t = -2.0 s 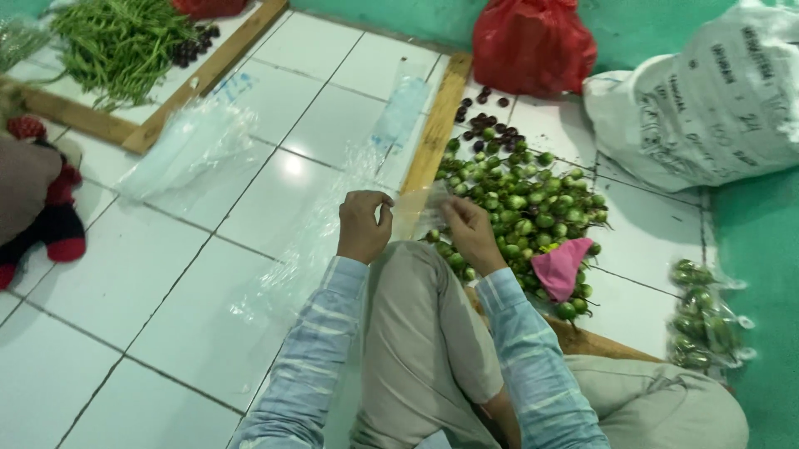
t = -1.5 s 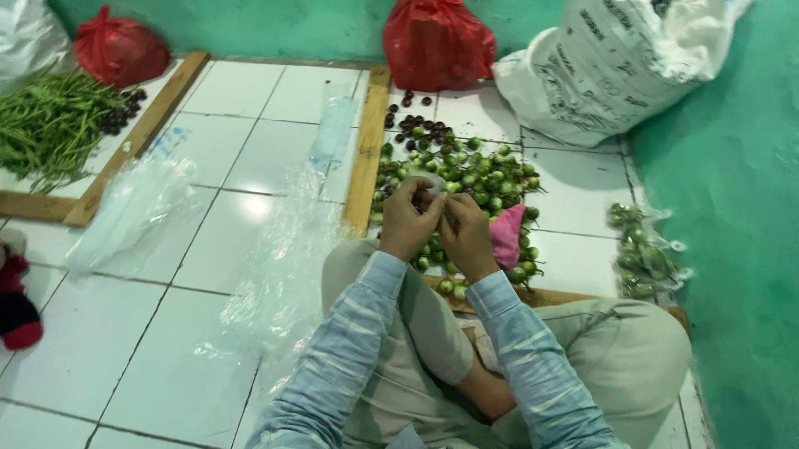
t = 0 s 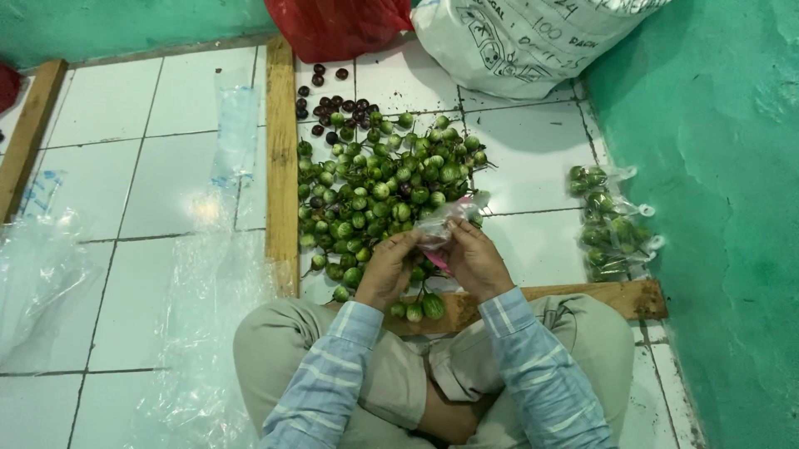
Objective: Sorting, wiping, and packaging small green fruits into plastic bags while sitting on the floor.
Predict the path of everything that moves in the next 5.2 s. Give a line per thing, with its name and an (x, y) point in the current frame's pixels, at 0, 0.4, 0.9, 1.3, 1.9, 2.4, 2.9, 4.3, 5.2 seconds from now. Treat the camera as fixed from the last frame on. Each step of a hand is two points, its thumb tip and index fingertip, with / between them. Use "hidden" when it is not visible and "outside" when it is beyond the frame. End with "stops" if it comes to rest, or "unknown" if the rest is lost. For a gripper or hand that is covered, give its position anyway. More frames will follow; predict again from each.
small clear plastic bag: (442, 223) (425, 226) (429, 226) (398, 225) (390, 230) (408, 234) (413, 233) (423, 243) (401, 240)
large round green fruit: (432, 307) (432, 307) (432, 307) (430, 307) (430, 293) (412, 251) (417, 248) hidden hidden
left hand: (421, 229)/(428, 236) (427, 256)/(421, 246) (419, 233)/(416, 233) (377, 227)/(381, 224) (366, 228)/(372, 221) (398, 230)/(404, 228) (403, 248)/(409, 234) (405, 234)/(410, 223) (381, 223)/(389, 226)
right hand: (448, 219)/(441, 222) (434, 239)/(438, 225) (440, 237)/(449, 226) (419, 303)/(439, 292) (440, 302)/(426, 288) (416, 258)/(417, 232) (409, 257)/(425, 238) (439, 243)/(439, 227) (404, 318)/(415, 301)

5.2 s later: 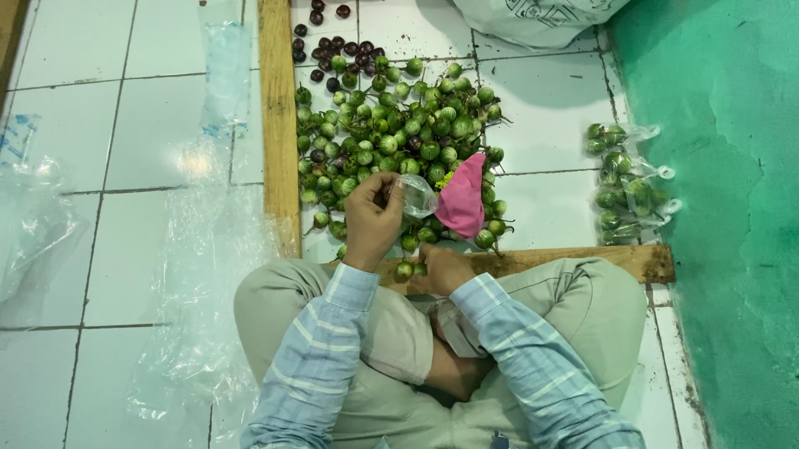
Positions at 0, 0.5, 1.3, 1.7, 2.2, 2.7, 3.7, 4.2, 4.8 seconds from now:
small clear plastic bag: (417, 197) (414, 198) (437, 200) (435, 198) (421, 202) (423, 214) (432, 205) (436, 197) (441, 209)
small pale green fruit: (421, 268) (449, 247) (441, 204) hidden hidden hidden hidden hidden hidden
small round green fruit: (403, 269) (403, 269) (403, 269) (403, 269) (403, 269) (407, 272) (434, 196) hidden hidden
left hand: (396, 178)/(404, 181) (396, 181)/(404, 183) (426, 194)/(433, 194) (430, 190)/(433, 187) (408, 176)/(410, 181) (413, 191)/(420, 185) (424, 202)/(427, 192) (423, 192)/(424, 195) (435, 209)/(439, 198)
right hand: (411, 279)/(422, 263) (449, 260)/(433, 238) (435, 214)/(444, 194) (454, 196)/(448, 188) (423, 245)/(423, 245) (398, 286)/(402, 276) (432, 205)/(443, 207) (446, 195)/(449, 188) (454, 198)/(450, 183)

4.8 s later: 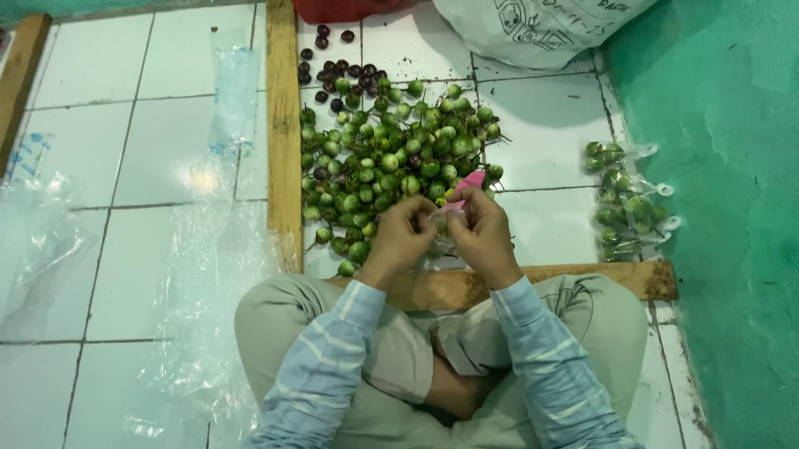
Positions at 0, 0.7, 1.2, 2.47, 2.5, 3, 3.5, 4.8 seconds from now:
small clear plastic bag: (441, 227) (436, 233) (438, 233) (456, 232) (454, 230) (444, 277) (514, 324) (459, 246)
left hand: (435, 227)/(439, 216) (419, 216)/(429, 201) (421, 226)/(435, 213) (440, 234)/(454, 245) (438, 233)/(452, 245) (438, 274)/(438, 274) (485, 270)/(498, 269) (454, 236)/(455, 230)
right hand: (453, 216)/(449, 202) (464, 224)/(455, 221) (462, 227)/(452, 212) (493, 197)/(487, 172) (491, 198)/(484, 170) (458, 269)/(472, 278) (471, 273)/(467, 275) (458, 246)/(458, 230)

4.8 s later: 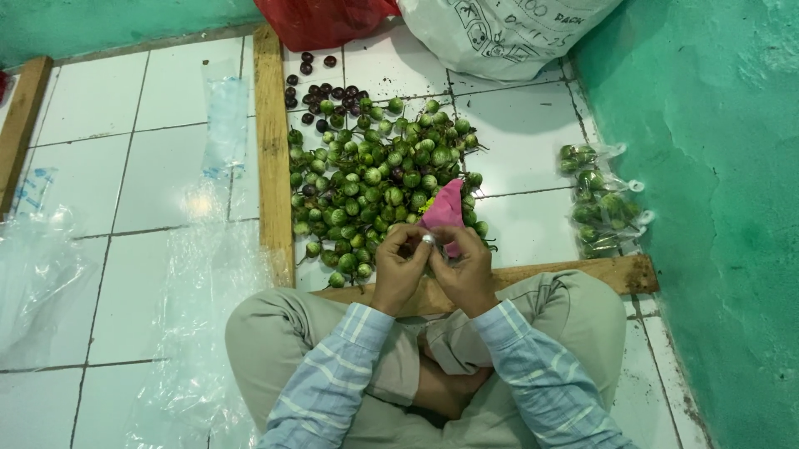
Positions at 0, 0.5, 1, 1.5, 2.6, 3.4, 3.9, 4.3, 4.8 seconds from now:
small clear plastic bag: (429, 247) (431, 247) (431, 246) (444, 240) (602, 165) stops
left hand: (429, 238)/(430, 233) (435, 241)/(432, 240) (434, 239)/(433, 240) (446, 217)/(447, 223) (585, 163)/(577, 146) (559, 195)/(552, 185) (486, 281)/(483, 289) (461, 297)/(461, 297) (457, 331)/(444, 326)
right hand: (432, 247)/(431, 232) (437, 243)/(436, 242) (439, 244)/(439, 243) (452, 240)/(453, 238) (602, 164)/(627, 166) (583, 164)/(596, 160) (505, 214)/(513, 197) (470, 309)/(478, 296) (474, 295)/(484, 299)

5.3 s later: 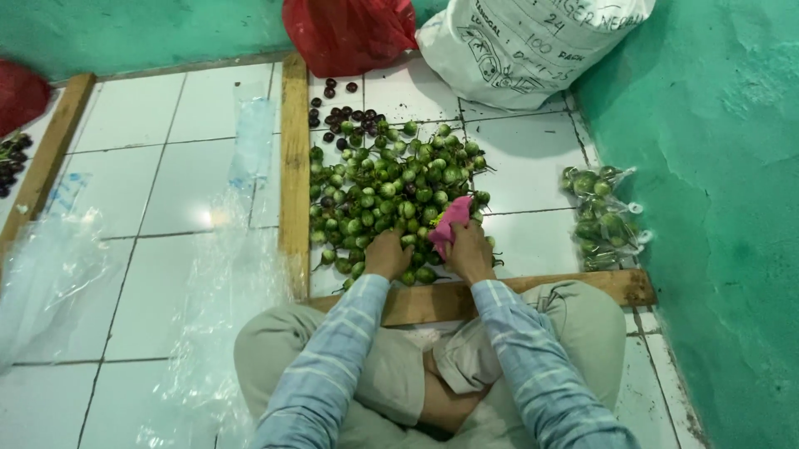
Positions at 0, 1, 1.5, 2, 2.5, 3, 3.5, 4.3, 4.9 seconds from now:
pink cloth with yellow trim: (452, 223) (438, 227) (455, 224) (468, 218) (450, 219) (492, 210) (445, 214) (439, 227) (447, 224)
left hand: (411, 247)/(400, 236) (439, 248)/(424, 209) (444, 232)/(434, 212) (441, 231)/(439, 204) (454, 244)/(446, 216) (412, 213)/(418, 219) (436, 218)/(441, 227) (429, 213)/(429, 228) (433, 228)/(427, 212)
right hand: (446, 244)/(453, 227) (429, 226)/(433, 216) (459, 199)/(442, 200) (477, 186)/(466, 196) (439, 216)/(443, 213) (525, 178)/(496, 173) (433, 201)/(436, 210) (435, 215)/(439, 212) (440, 209)/(445, 220)

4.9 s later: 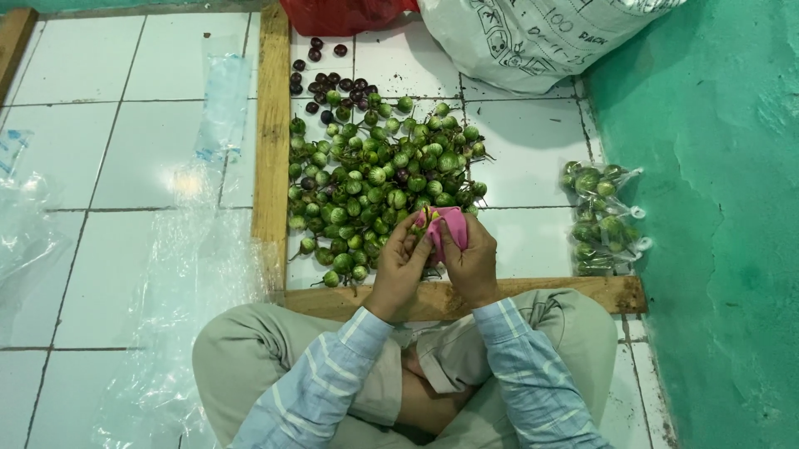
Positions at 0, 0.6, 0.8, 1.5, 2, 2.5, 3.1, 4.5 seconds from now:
pink cloth with yellow trim: (444, 231) (429, 235) (449, 227) (456, 225) (438, 233) (449, 220) (452, 229) (494, 226)
green and white striped fruit: hidden hidden (429, 248) (428, 247) (423, 240) (417, 233) (427, 243) hidden
left hand: (430, 236)/(424, 215) (416, 226)/(429, 240) (424, 225)/(435, 235) (440, 260)/(432, 238) (434, 235)/(435, 235) (409, 219)/(417, 227) (423, 224)/(434, 230) (398, 294)/(382, 294)
right hand: (441, 220)/(445, 232) (413, 242)/(424, 219) (429, 225)/(434, 220) (436, 217)/(446, 208) (431, 223)/(435, 212) (453, 209)/(433, 199) (433, 218)/(436, 218) (512, 197)/(502, 204)

